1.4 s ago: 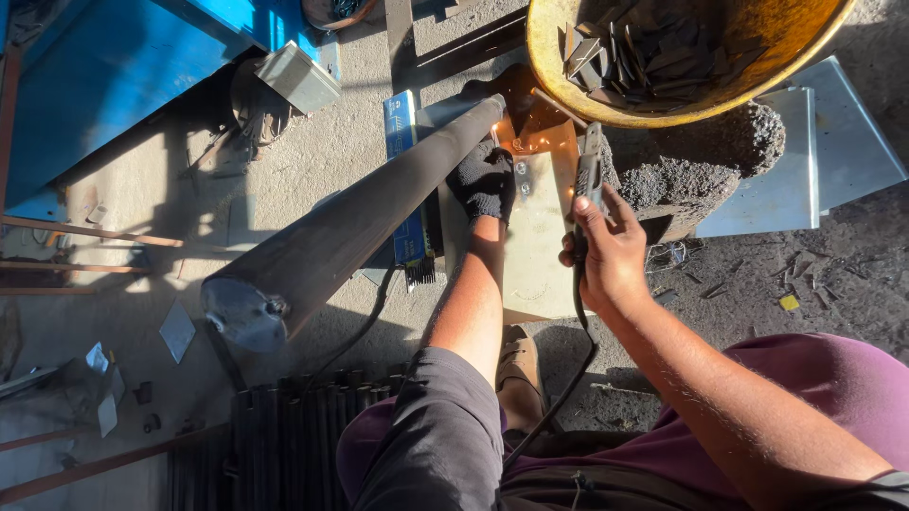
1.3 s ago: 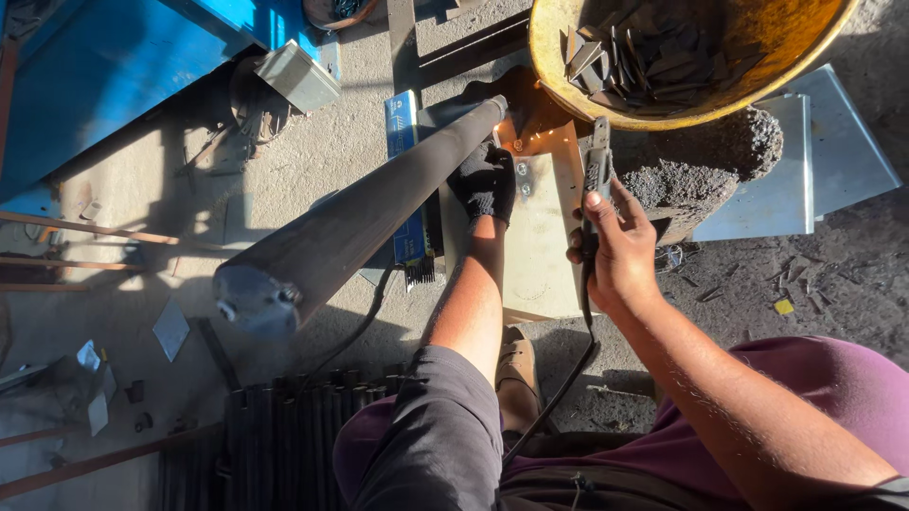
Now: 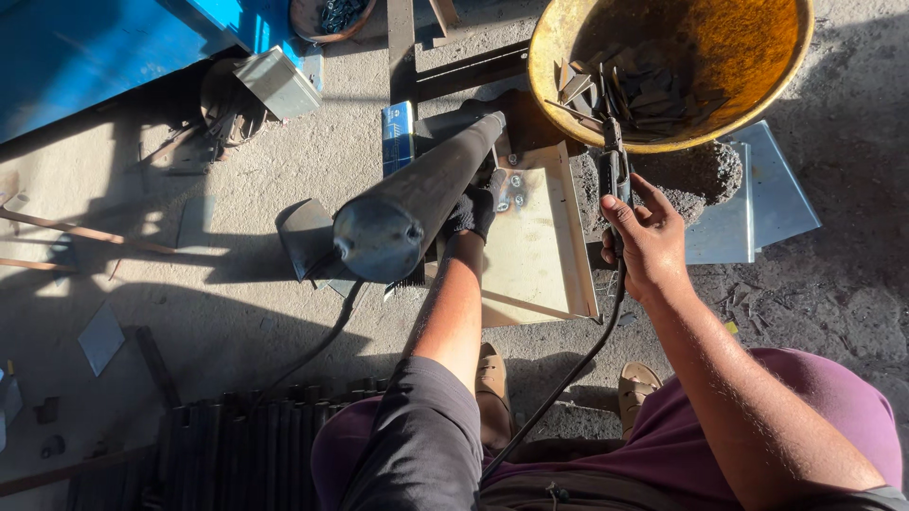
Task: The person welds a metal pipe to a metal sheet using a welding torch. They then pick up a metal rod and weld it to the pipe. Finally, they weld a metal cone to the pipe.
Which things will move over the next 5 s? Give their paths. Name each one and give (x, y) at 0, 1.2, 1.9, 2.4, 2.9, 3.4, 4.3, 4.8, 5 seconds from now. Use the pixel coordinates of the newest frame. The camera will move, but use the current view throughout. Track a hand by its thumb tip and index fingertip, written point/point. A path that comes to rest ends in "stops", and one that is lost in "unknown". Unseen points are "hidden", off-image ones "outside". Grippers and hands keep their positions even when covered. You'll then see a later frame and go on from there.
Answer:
dark metal pipe with capped end: (430, 185) (433, 201) (425, 208) (424, 208) stops
black welding electrode holder: (615, 173) (577, 199) (571, 204) (568, 205) (569, 205) (579, 192) (569, 202) (569, 203) (572, 196)
left hand: (499, 193)/(482, 163) (499, 163)/(489, 117) (492, 180)/(471, 145) (491, 180)/(471, 147) (490, 181)/(469, 148) (487, 183)/(464, 149) (487, 180)/(468, 155) (486, 180)/(465, 148) (496, 167)/(472, 127)
right hand: (607, 201)/(630, 176) (551, 241)/(586, 191) (550, 248)/(582, 204) (549, 250)/(576, 211) (548, 248)/(577, 203) (554, 230)/(589, 189) (548, 239)/(578, 202) (548, 241)/(576, 205) (549, 231)/(581, 196)

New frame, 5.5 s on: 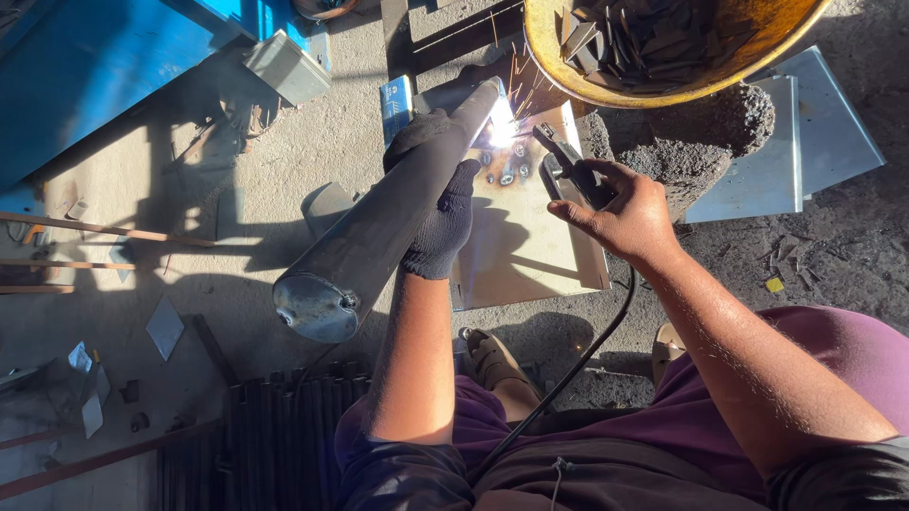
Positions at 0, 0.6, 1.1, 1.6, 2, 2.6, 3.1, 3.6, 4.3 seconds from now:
left hand: (477, 157)/(451, 126) (474, 162)/(448, 133) (473, 161)/(447, 138) (471, 162)/(447, 138) (472, 161)/(449, 135) (470, 165)/(445, 140) (468, 164)/(446, 145) (465, 162)/(440, 139) (466, 160)/(441, 139)
right hand: (551, 210)/(585, 164) (551, 211)/(584, 168) (552, 203)/(589, 158) (547, 209)/(581, 168) (546, 211)/(576, 170) (549, 205)/(582, 164) (542, 208)/(577, 166) (543, 213)/(574, 168) (541, 217)/(568, 174)

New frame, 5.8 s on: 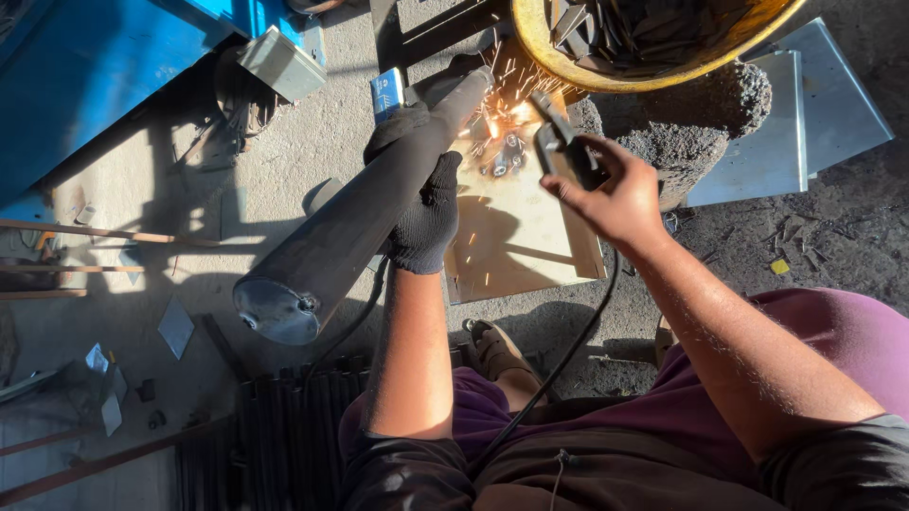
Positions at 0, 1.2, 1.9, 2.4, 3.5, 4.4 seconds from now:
dark metal pipe with capped end: (378, 194) (386, 195) (386, 199) (383, 182) (421, 118) (435, 87)
black welding electrode holder: (567, 145) (558, 156) (558, 159) (581, 132) outside hidden
left hand: (455, 151)/(433, 132) (456, 158)/(437, 141) (453, 160)/(437, 145) (458, 145)/(433, 124) (457, 129)/(420, 100) (451, 121)/(403, 81)
right hand: (540, 184)/(579, 132) (568, 140)/(560, 159) (571, 139)/(556, 159) (581, 127)/(579, 133) outside/(908, 273) (645, 209)/(629, 213)

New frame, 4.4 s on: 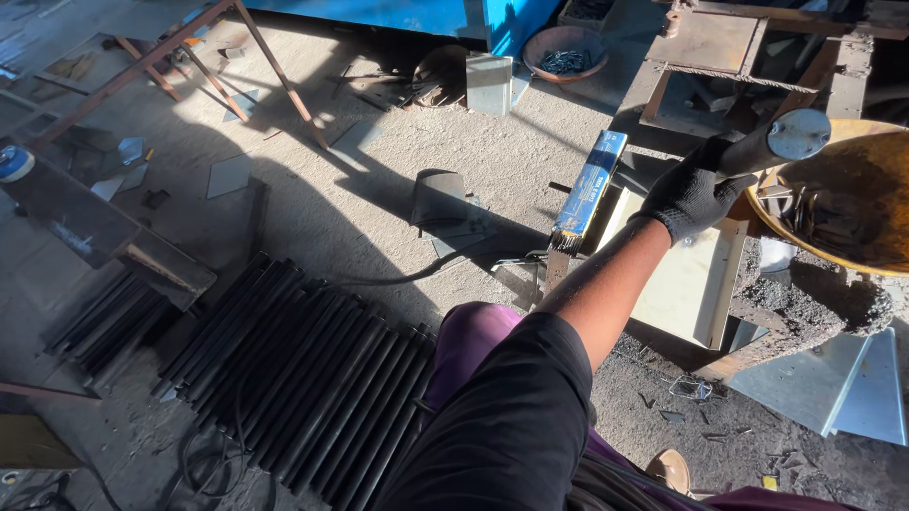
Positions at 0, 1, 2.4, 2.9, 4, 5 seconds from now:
left hand: (749, 175)/(737, 134) (755, 196)/(761, 165) outside (737, 326)/(727, 321) (632, 298)/(618, 291) (606, 320)/(609, 306)
right hand: (792, 322)/(763, 323) outside outside outside (757, 398)/(750, 401) (746, 425)/(723, 429)

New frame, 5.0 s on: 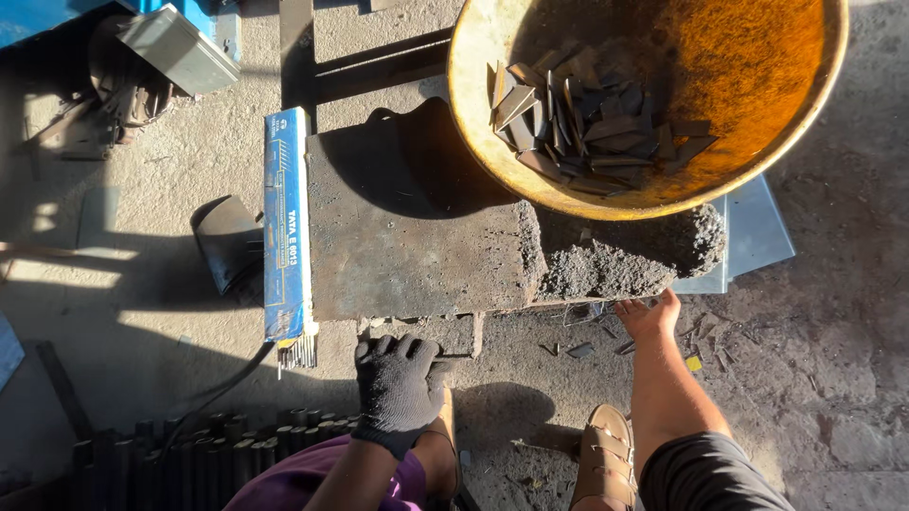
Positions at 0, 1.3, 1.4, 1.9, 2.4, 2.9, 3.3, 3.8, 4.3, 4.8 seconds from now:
galvanized metal sheet with bracket: (706, 263) (702, 204) (719, 193) outside outside outside outside (387, 307) (392, 278) (363, 314)
left hand: (435, 376)/(432, 351) (426, 361)/(413, 347) (423, 359)/(414, 344) (456, 346)/(444, 325) (636, 459)/(640, 388) outside outside/(478, 494) (425, 298)/(435, 271) (417, 293)/(428, 259) (384, 324)/(403, 286)
right hand: (668, 282)/(650, 287) (667, 237)/(660, 229) (689, 220)/(686, 211) outside outside outside outside/(607, 470) (641, 449)/(626, 421) (604, 490)/(592, 448) (598, 494)/(588, 457)

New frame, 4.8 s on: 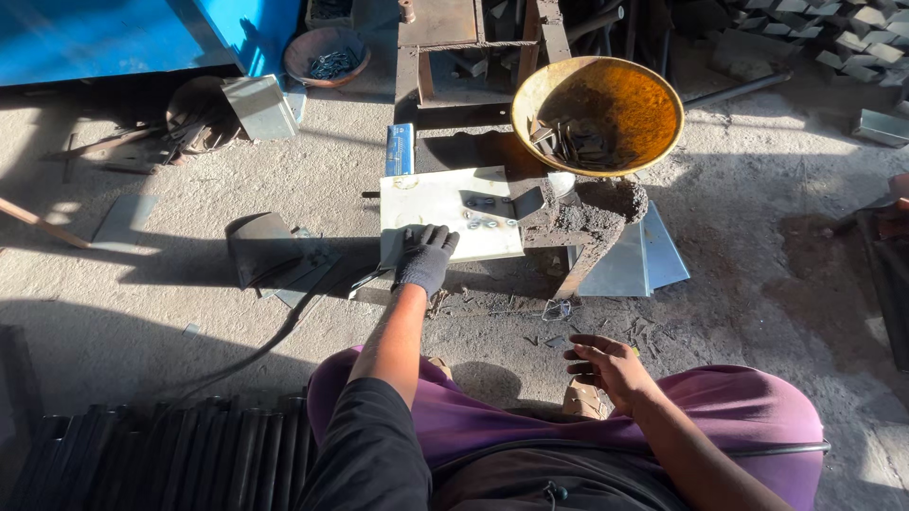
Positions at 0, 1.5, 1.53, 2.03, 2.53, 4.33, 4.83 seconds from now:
long black metal pipe: hidden hidden hidden hidden outside (276, 164) (321, 152)
left hand: (440, 255)/(457, 232) (301, 404)/(296, 409) (302, 421)/(296, 425) outside outside (341, 187)/(327, 188) (404, 184)/(381, 172)
right hand: (581, 347)/(571, 339) (496, 287)/(487, 282) (482, 287)/(473, 282) (309, 316)/(299, 314) (294, 316)/(288, 317) unknown

